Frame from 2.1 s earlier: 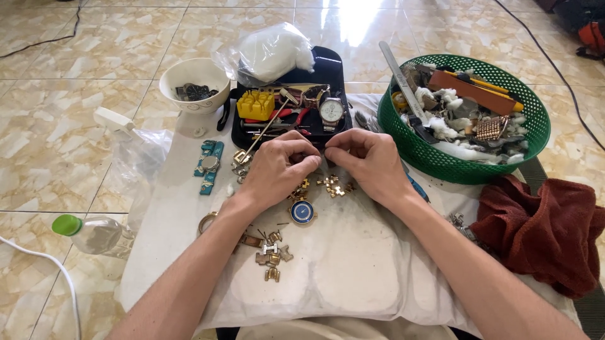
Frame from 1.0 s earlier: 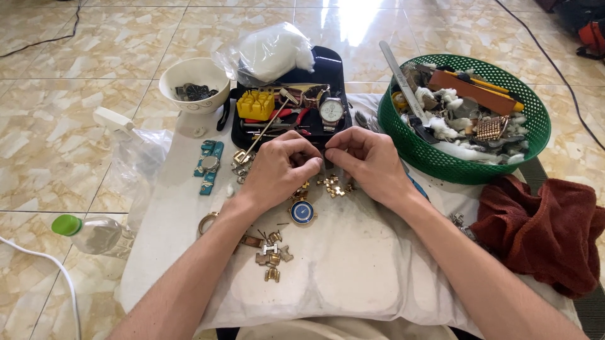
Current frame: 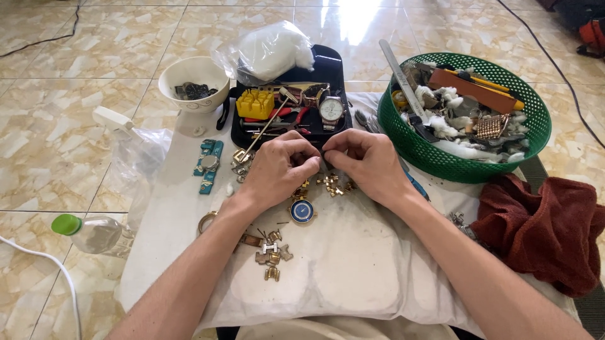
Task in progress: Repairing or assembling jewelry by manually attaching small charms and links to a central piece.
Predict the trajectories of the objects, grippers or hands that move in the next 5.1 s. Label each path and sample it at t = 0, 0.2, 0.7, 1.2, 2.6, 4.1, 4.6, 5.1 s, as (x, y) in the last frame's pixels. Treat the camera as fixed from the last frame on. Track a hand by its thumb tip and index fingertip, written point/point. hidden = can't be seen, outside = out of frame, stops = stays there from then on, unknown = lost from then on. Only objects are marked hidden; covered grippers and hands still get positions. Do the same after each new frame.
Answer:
right hand: (332, 159)/(326, 151) (332, 158)/(326, 149) (333, 162)/(326, 153) (337, 150)/(331, 140) (332, 158)/(328, 149) stops

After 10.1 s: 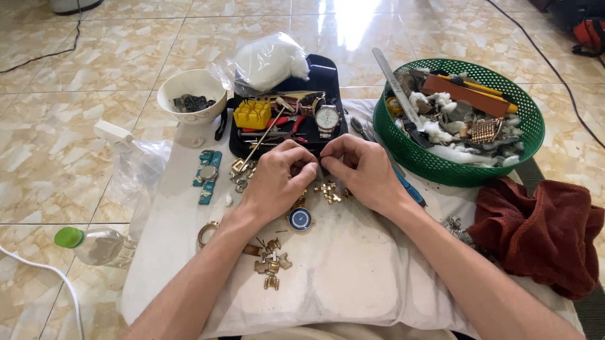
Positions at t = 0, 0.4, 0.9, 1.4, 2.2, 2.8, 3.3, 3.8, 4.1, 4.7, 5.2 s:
small dark gray sandpaper piece: (324, 171) (322, 172) (324, 170) (332, 159) (328, 161) (326, 161) hidden hidden hidden hidden hidden
small gold watch link: hidden hidden hidden hidden hidden (305, 158) (305, 157) (308, 167) (307, 181) stops
left hand: (313, 168)/(316, 169) (312, 165)/(316, 166) (311, 166)/(314, 167) (280, 138)/(288, 140) (283, 146)/(288, 149) (286, 143)/(294, 145) (288, 145)/(295, 147) (290, 144)/(296, 147) (291, 147)/(294, 150) (280, 141)/(284, 144) (278, 140)/(281, 143)
right hand: (329, 165)/(324, 157) (329, 166)/(323, 158) (331, 165)/(327, 157) (337, 155)/(332, 145) (335, 157)/(329, 148) (333, 160)/(328, 153) (327, 163)/(321, 160) (324, 165)/(321, 161) (330, 157)/(326, 152) (337, 148)/(334, 143) (341, 145)/(338, 138)

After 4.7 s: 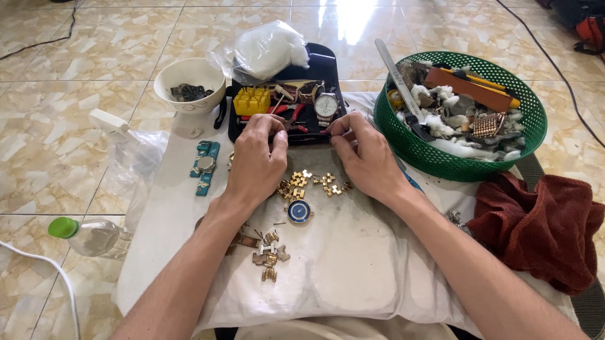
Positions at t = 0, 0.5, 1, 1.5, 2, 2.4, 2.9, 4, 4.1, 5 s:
right hand: (337, 141)/(334, 136) (342, 138)/(339, 131) (315, 150)/(308, 148) (310, 157)/(296, 151) (306, 157)/(304, 152) (305, 157)/(304, 155) (307, 160)/(311, 157) (310, 134)/(308, 131) (311, 134)/(309, 132) (327, 166)/(322, 155)

